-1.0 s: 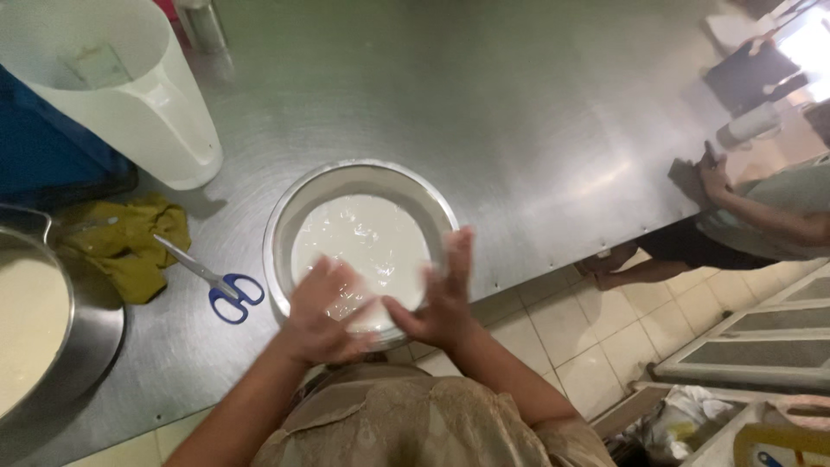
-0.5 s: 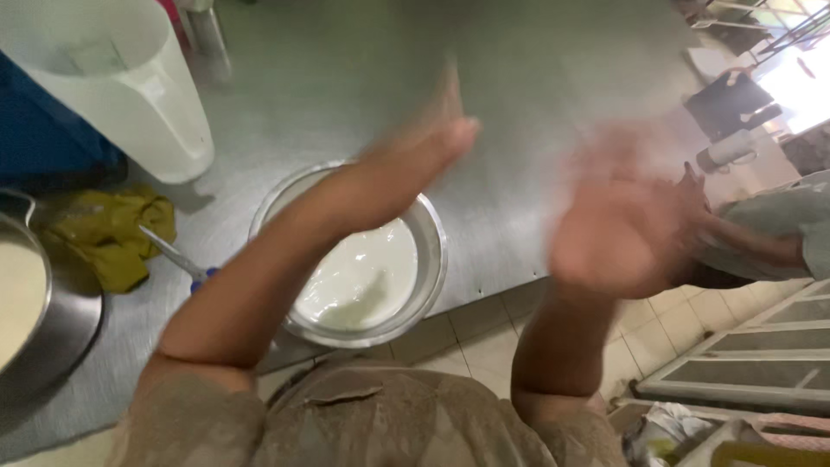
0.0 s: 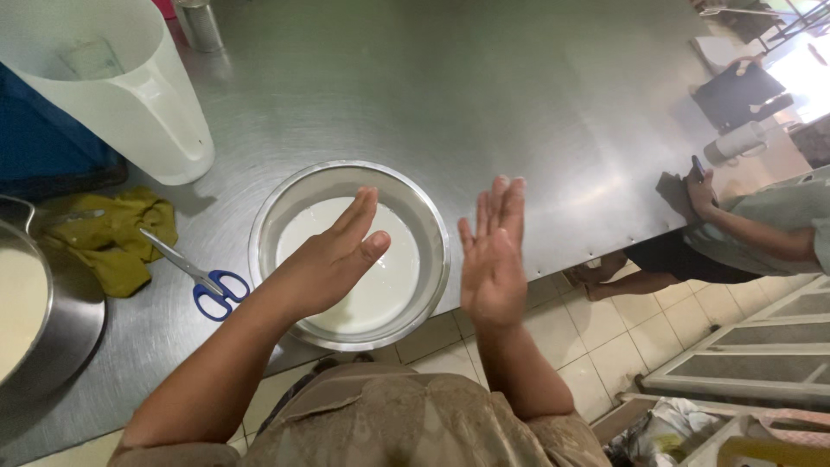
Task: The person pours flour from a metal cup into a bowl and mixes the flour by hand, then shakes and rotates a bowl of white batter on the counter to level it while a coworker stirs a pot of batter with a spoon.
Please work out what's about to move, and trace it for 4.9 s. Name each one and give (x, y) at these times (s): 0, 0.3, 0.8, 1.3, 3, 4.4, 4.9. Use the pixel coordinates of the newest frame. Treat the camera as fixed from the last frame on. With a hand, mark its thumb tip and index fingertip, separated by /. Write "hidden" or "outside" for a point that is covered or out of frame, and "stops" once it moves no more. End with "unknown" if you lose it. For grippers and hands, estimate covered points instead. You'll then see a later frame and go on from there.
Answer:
left hand: (381, 235)/(366, 193) (376, 240)/(364, 199) (345, 292)/(342, 231) (247, 278)/(257, 272) (247, 278)/(256, 275) (243, 293)/(257, 278) (259, 308)/(264, 286)
right hand: (502, 231)/(518, 183) (483, 241)/(505, 188) (501, 283)/(494, 232) (446, 240)/(436, 232) outside (437, 247)/(437, 236) (450, 245)/(453, 233)

